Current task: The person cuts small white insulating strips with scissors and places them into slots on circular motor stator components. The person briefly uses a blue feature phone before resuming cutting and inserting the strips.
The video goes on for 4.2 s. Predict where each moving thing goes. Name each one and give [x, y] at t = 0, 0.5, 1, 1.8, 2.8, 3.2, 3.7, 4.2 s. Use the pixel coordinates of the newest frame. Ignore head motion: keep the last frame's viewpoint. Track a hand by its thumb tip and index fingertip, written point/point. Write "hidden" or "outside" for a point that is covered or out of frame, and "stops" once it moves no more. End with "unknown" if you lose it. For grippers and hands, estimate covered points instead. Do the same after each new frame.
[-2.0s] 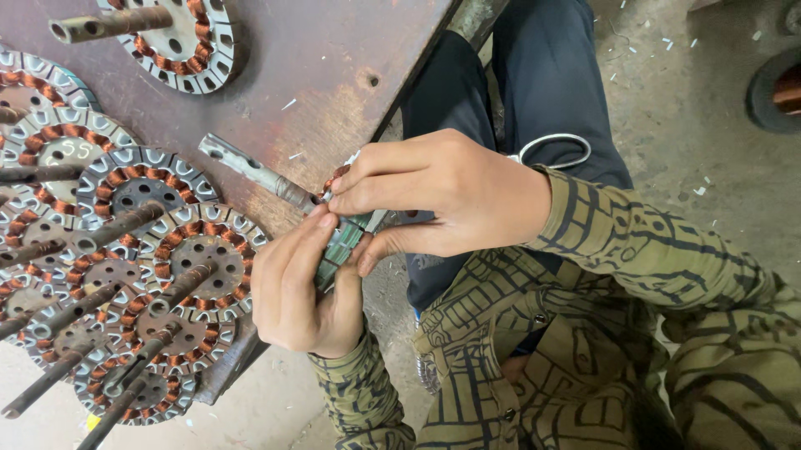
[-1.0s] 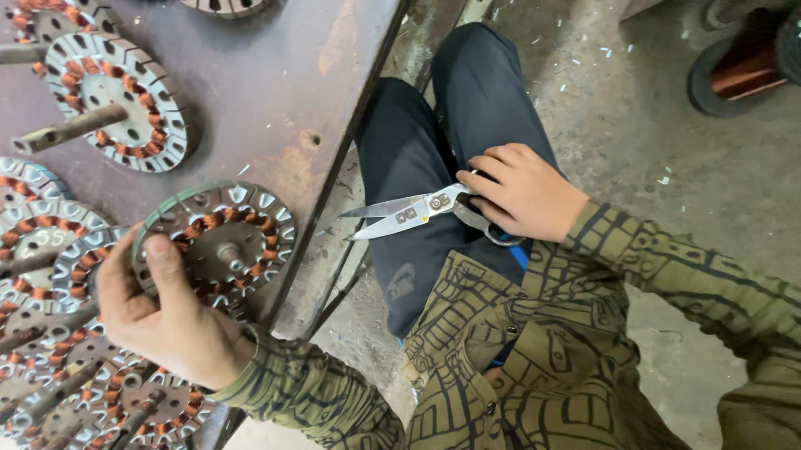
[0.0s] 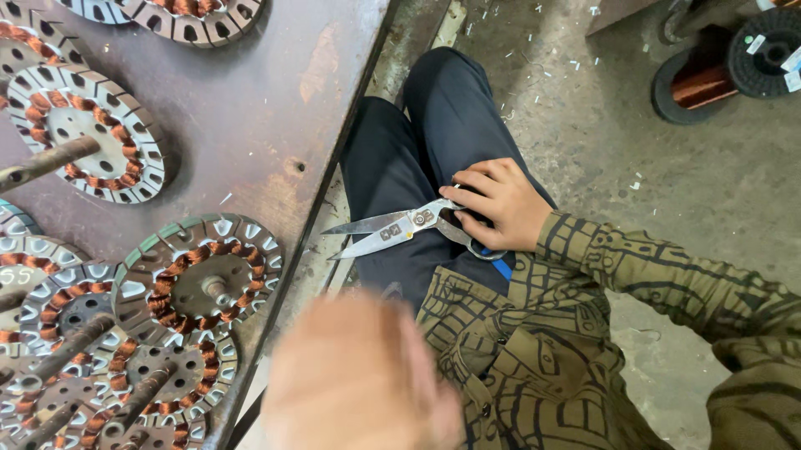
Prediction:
large metal scissors: [423, 219] [423, 219] [423, 219] [423, 219] [476, 197] [505, 173] [495, 173] [494, 173]
gray stator with copper windings: [194, 13] outside outside outside stops
small white insulating strip: hidden hidden outside outside [384, 147] [424, 153] [452, 151] [449, 156]
left hand: [425, 368]/[401, 405] outside outside outside [385, 151]/[374, 133] [423, 154]/[418, 139] [458, 155]/[452, 140] [453, 158]/[447, 150]
right hand: [464, 216]/[443, 191] [465, 211]/[446, 184] [468, 209]/[449, 185] [467, 204]/[450, 177] [489, 230]/[510, 177] [504, 226]/[540, 211] [514, 226]/[537, 201] [524, 227]/[538, 202]

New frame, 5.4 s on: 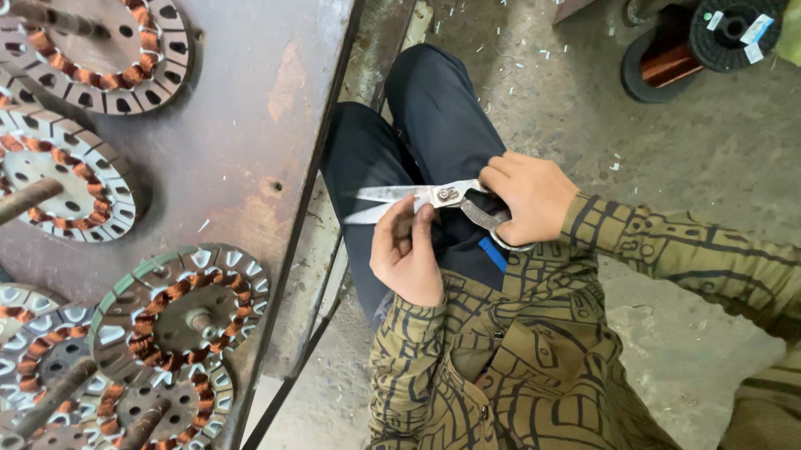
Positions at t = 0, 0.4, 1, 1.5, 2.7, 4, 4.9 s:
green-rimmed stator with copper windings: [182, 315] [182, 315] [182, 315] [182, 315] [236, 276] [268, 315] [189, 293]
large metal scissors: [446, 195] [390, 228] stops
small white insulating strip: [419, 204] [391, 225] [297, 392] [204, 382] [226, 298] [272, 332] hidden
left hand: [424, 212]/[410, 199] [393, 238]/[381, 225] [304, 388]/[294, 408] [223, 395]/[192, 401] [267, 302]/[202, 308] [286, 311]/[239, 324] [130, 335]/[114, 324]
right hand: [501, 222]/[490, 187] [429, 241]/[405, 223] [295, 393]/[288, 393] [232, 386]/[200, 377] [244, 296]/[228, 289] [303, 330]/[237, 304] [344, 289]/[284, 278]

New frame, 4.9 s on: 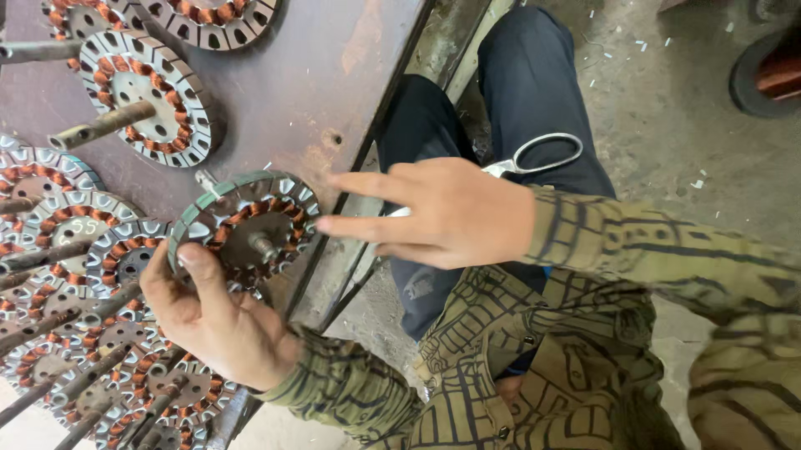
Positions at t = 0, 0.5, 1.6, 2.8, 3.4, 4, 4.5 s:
green-rimmed stator with copper windings: [244, 231] [236, 217] [227, 241] stops
large metal scissors: [503, 169] [503, 169] [495, 161] [554, 165] [533, 174] [537, 180] [529, 177]
small white insulating strip: hidden hidden outside [481, 142] [481, 152] [488, 161] [472, 170]
left hand: [190, 255]/[178, 243] [292, 201]/[251, 199] outside [483, 145]/[478, 132] [481, 162]/[474, 151] [489, 173]/[485, 160] [479, 169]/[471, 155]
right hand: [385, 253]/[331, 229] [528, 198]/[517, 165] [559, 187]/[539, 154] [562, 224]/[599, 206] [566, 232]/[581, 207] [572, 234]/[584, 208] [575, 224]/[579, 206]

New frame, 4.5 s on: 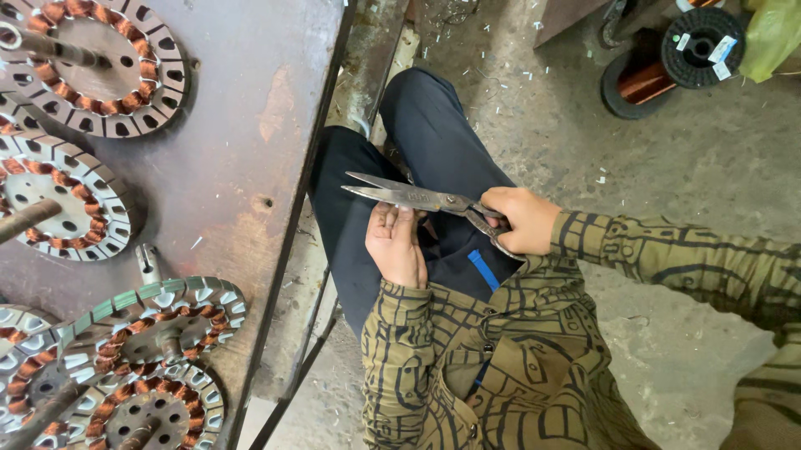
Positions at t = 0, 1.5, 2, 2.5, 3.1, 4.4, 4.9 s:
green-rimmed stator with copper windings: [156, 331] [156, 331] [156, 331] [159, 318] [200, 264] [267, 303] [183, 285]
large metal scissors: [451, 202] [386, 209] stops
small white insulating strip: [400, 205] [391, 230] [328, 328] [200, 315] [179, 286] hidden hidden
left hand: [406, 203]/[397, 192] [397, 238]/[392, 245] [321, 327]/[304, 335] [170, 323]/[110, 318] [213, 281]/[164, 282] [292, 299]/[249, 304] [125, 330]/[118, 335]
right hand: [501, 236]/[500, 220] [398, 233]/[396, 231] [332, 347]/[305, 334] [212, 323]/[198, 310] [192, 287]/[181, 270] [291, 318]/[238, 285] [444, 209]/[416, 181]

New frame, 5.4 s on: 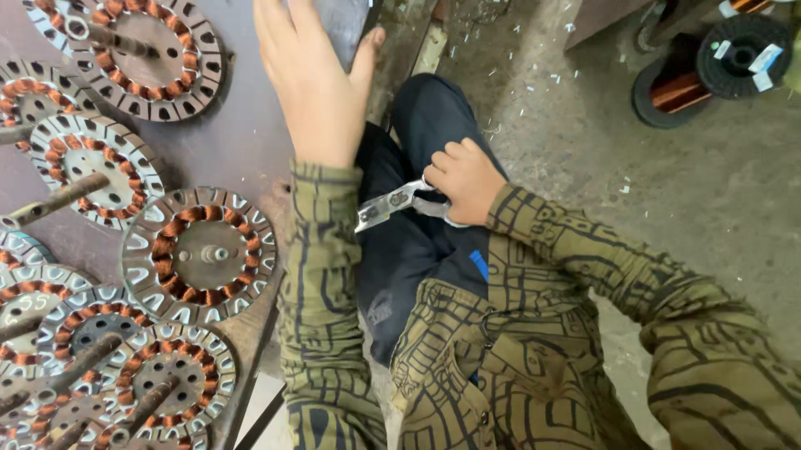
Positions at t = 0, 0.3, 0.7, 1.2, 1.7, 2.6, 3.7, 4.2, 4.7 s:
large metal scissors: [403, 198] [418, 170] [437, 136] [459, 145] [449, 150] [447, 159] [457, 160] [446, 159] [449, 152]
small white insulating strip: hidden [364, 64] [379, 149] [406, 136] [401, 143] [398, 150] [414, 154] [399, 149] [384, 178]
left hand: [380, 25]/outside [358, 75]/[353, 47] [390, 137]/[381, 128] [409, 138]/[399, 117] [405, 147]/[393, 132] [402, 155]/[384, 140] [415, 162]/[405, 146] [401, 158]/[390, 139] [378, 179]/[371, 179]
right hand: [429, 202]/[436, 184] [420, 194]/[439, 169] [461, 166]/[474, 154] [457, 184]/[492, 147] [450, 185]/[482, 150] [482, 187]/[487, 171] [478, 192]/[491, 170] [482, 189]/[488, 176] [475, 191]/[487, 172]

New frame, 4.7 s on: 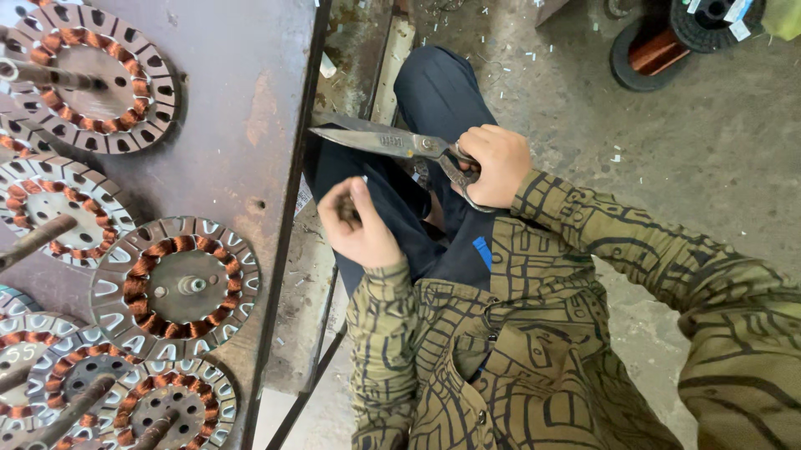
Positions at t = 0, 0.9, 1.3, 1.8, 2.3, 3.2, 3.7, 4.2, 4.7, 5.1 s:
green-rimmed stator with copper windings: [175, 288] [175, 288] [175, 288] [175, 288] [185, 274] [205, 329] [228, 337] [258, 333] [253, 337] [250, 341]
large metal scissors: [425, 145] [384, 205] stops
small white insulating strip: [363, 180] [392, 215] [329, 296] [273, 377] [178, 237] [212, 309] [252, 321] [247, 317] [243, 313] [239, 309]
left hand: [357, 182]/[350, 182] [396, 225]/[386, 217] [338, 298]/[329, 311] [255, 383]/[234, 396] [157, 235]/[98, 215] [223, 317]/[173, 325] [263, 317]/[213, 317] [280, 316]/[235, 318] [277, 321]/[229, 328] [273, 324]/[228, 331]
right hand: [458, 180]/[467, 159] [410, 218]/[394, 209] [331, 290]/[324, 290] [281, 401]/[241, 394] [182, 236]/[189, 224] [215, 333]/[209, 294] [272, 352]/[209, 304] [288, 349]/[252, 306] [284, 348]/[238, 313] [284, 312]/[239, 317]

